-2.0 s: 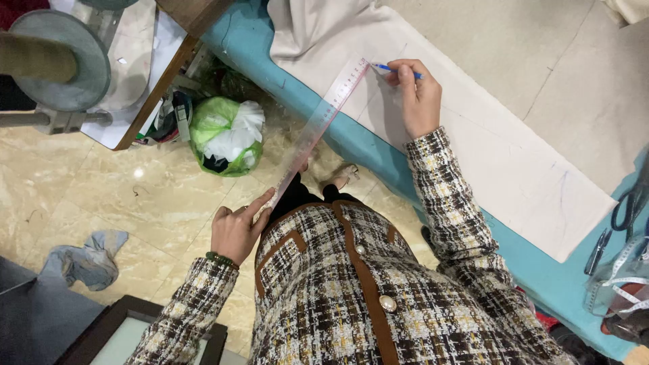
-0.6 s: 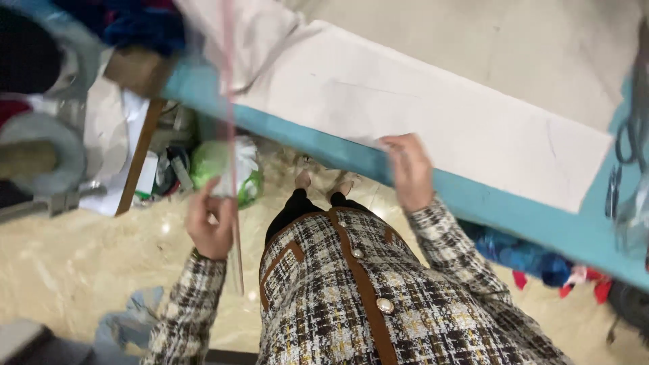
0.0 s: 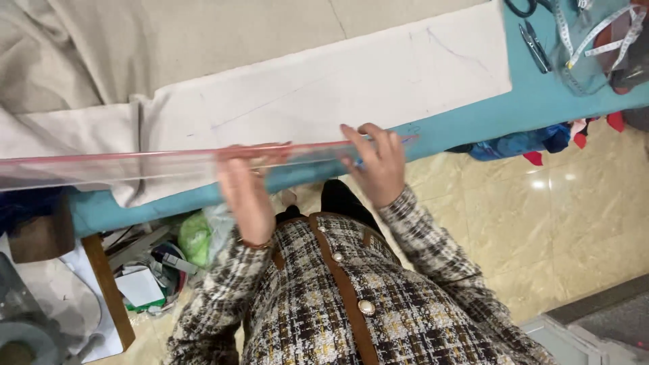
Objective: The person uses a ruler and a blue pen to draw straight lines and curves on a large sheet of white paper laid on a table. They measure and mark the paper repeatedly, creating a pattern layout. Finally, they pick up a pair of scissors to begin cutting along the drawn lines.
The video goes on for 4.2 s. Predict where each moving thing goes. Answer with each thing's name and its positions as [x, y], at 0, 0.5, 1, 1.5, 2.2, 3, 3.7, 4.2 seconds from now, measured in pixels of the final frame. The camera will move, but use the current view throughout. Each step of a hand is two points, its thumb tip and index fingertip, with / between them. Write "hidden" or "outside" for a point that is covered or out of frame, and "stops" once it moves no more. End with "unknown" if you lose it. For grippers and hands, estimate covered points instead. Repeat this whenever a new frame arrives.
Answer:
clear ruler with red edge: [188, 165] [343, 113] [320, 107] [364, 83] [366, 86] [368, 87] [369, 88] [367, 73]
blue pen: [359, 164] [441, 80] [435, 61] [514, 50] [522, 54] [458, 36] [256, 104] [289, 76]
left hand: [236, 158]/[250, 159] [267, 159]/[233, 147] [238, 160]/[203, 158] [282, 128]/[244, 121] [289, 126]/[247, 119] [287, 135]/[260, 122] [286, 133]/[261, 122] [318, 124]/[293, 104]
right hand: [339, 155]/[343, 127] [427, 87]/[423, 64] [416, 74]/[417, 46] [487, 56]/[510, 22] [497, 55]/[513, 33] [449, 28]/[430, 20] [253, 100]/[245, 107] [288, 68]/[276, 74]

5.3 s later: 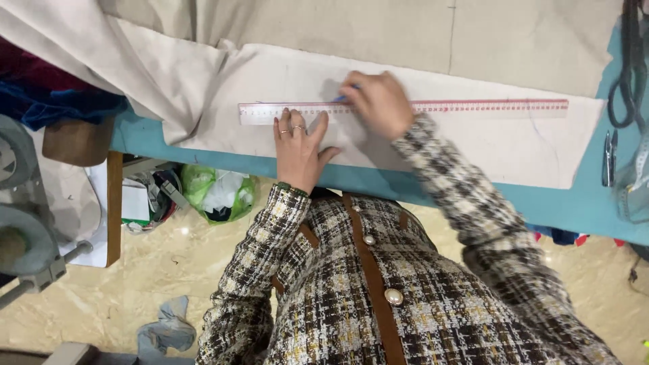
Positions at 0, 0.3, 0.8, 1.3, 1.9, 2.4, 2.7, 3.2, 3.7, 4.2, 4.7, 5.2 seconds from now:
clear ruler with red edge: [414, 111] [401, 111] [401, 110] [378, 111] [365, 108] [374, 125] [400, 159] [434, 205] [498, 196] [501, 191] stops
blue pen: [346, 94] [411, 89] [446, 91] [451, 92] [575, 117] [528, 176] [444, 202] [463, 243] [519, 230] [525, 213] stops
left hand: [337, 151]/[322, 114] [350, 139]/[331, 115] [386, 144]/[380, 110] [431, 149]/[428, 112] [407, 113]/[405, 102] [396, 128]/[411, 123] [424, 182]/[421, 166] [429, 182]/[418, 160] [452, 157]/[448, 120] [453, 150]/[441, 118] [444, 153]/[445, 119] [445, 152]/[444, 120]
right hand: [339, 88]/[342, 91] [412, 79]/[408, 86] [447, 81]/[445, 89] [454, 82]/[448, 89] [587, 107]/[566, 114] [464, 156]/[476, 140] [431, 186]/[437, 187] [442, 221]/[449, 226] [502, 212]/[510, 216] [508, 200]/[521, 207] stops

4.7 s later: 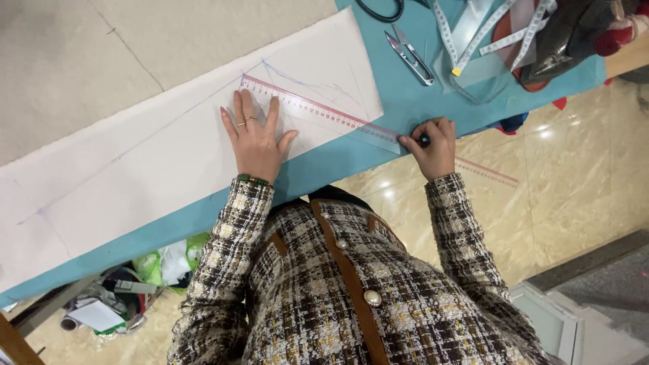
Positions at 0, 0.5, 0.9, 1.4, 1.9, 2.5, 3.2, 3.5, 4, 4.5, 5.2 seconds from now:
clear ruler with red edge: [377, 136] [376, 137] [360, 138] [363, 141] [370, 138] [383, 135] [379, 137] [379, 134] [392, 128] [438, 69] [419, 69]
blue pen: [424, 140] [423, 138] [336, 110] [252, 78] [374, 120] [385, 120] [282, 62] [344, 97] [421, 141] [424, 61] [362, 79]
left hand: [299, 130]/[275, 99] [297, 130]/[274, 100] [295, 131]/[270, 101] [305, 150]/[279, 104] [307, 139]/[290, 109] [348, 154]/[345, 122] [351, 155]/[340, 121] [347, 150]/[344, 121] [329, 141]/[321, 115] [236, 140]/[218, 111] [253, 142]/[247, 103]
right hand: [400, 137]/[417, 137] [400, 137]/[417, 134] [361, 97]/[334, 94] [247, 72]/[242, 77] [356, 114]/[360, 113] [378, 112]/[373, 118] [269, 67]/[284, 80] [367, 89]/[362, 85] [405, 146]/[410, 135] [421, 48]/[411, 31] [364, 73]/[355, 80]

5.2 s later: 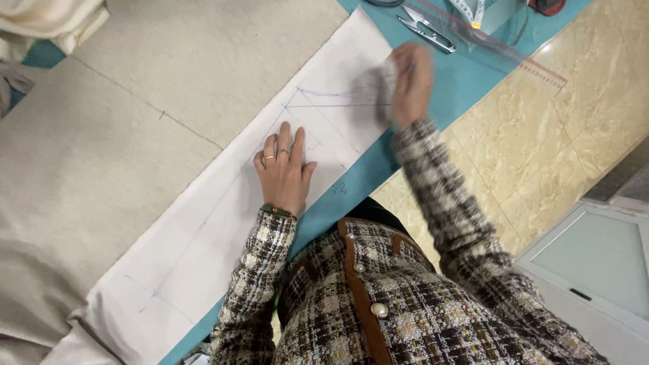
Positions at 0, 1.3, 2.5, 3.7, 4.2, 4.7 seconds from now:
clear ruler with red edge: [472, 36] [435, 120] [448, 106] [424, 117] [426, 115] [443, 111]
blue pen: [412, 67] [465, 110] [493, 87] [360, 93] [359, 92] [405, 91]
left hand: [314, 164]/[301, 130] [336, 145]/[311, 119] [339, 143]/[312, 113] [330, 147]/[319, 118] stops
right hand: [415, 61]/[402, 71] [437, 113]/[452, 110] [538, 81]/[486, 74] [346, 92]/[350, 95] [346, 92]/[350, 93] [391, 87]/[394, 94]

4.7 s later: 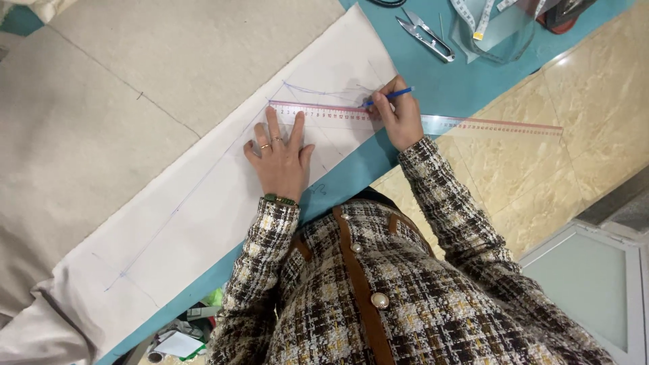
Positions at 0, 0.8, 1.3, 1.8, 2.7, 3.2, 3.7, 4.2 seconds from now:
clear ruler with red edge: [420, 124] [429, 130] [368, 154] [224, 234] [290, 207] [290, 208] [291, 207] [292, 212]
blue pen: [388, 96] [455, 122] [425, 178] [374, 167] [371, 141] [368, 142] [365, 141] [387, 142]
left hand: [312, 143]/[300, 114] [315, 145]/[303, 115] [299, 165]/[275, 147] [26, 255]/outside [288, 222]/[289, 206] [285, 222]/[287, 204] [287, 222]/[288, 206] [284, 225]/[285, 210]
right hand: [374, 90]/[377, 98] [434, 135]/[453, 116] [393, 183]/[402, 162] [360, 162]/[340, 157] [376, 137]/[361, 134] [371, 138]/[360, 137] [365, 139]/[355, 138] [387, 138]/[376, 140]

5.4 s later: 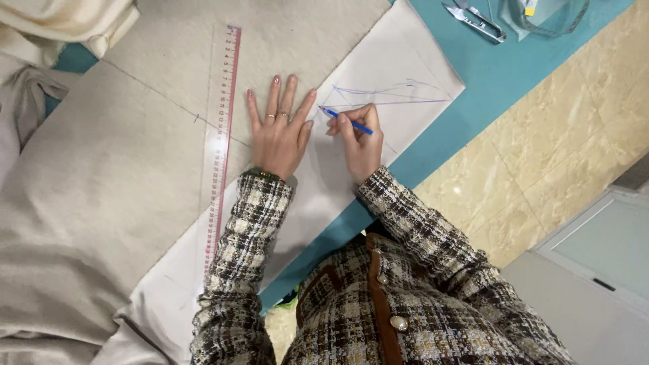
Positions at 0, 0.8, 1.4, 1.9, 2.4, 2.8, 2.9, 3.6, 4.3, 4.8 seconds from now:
blue pen: [346, 120] [376, 139] [356, 137] [372, 140] [403, 132] [355, 136] [347, 134] [377, 137] [387, 130] [411, 122]
left hand: [312, 117]/[317, 90] [310, 130]/[313, 101] [307, 131]/[310, 101] [304, 131]/[307, 101] [302, 132]/[305, 101] [299, 132]/[303, 101] [300, 132]/[302, 101] [298, 130]/[300, 101] [295, 130]/[298, 101] [291, 129]/[296, 100]
right hand: [342, 113]/[345, 116] [368, 132]/[374, 135] [351, 130]/[355, 133] [368, 133]/[373, 136] [396, 124]/[399, 127] [347, 129]/[351, 132] [341, 128]/[344, 130] [370, 130]/[374, 132] [382, 120]/[385, 124] [405, 111]/[407, 116]

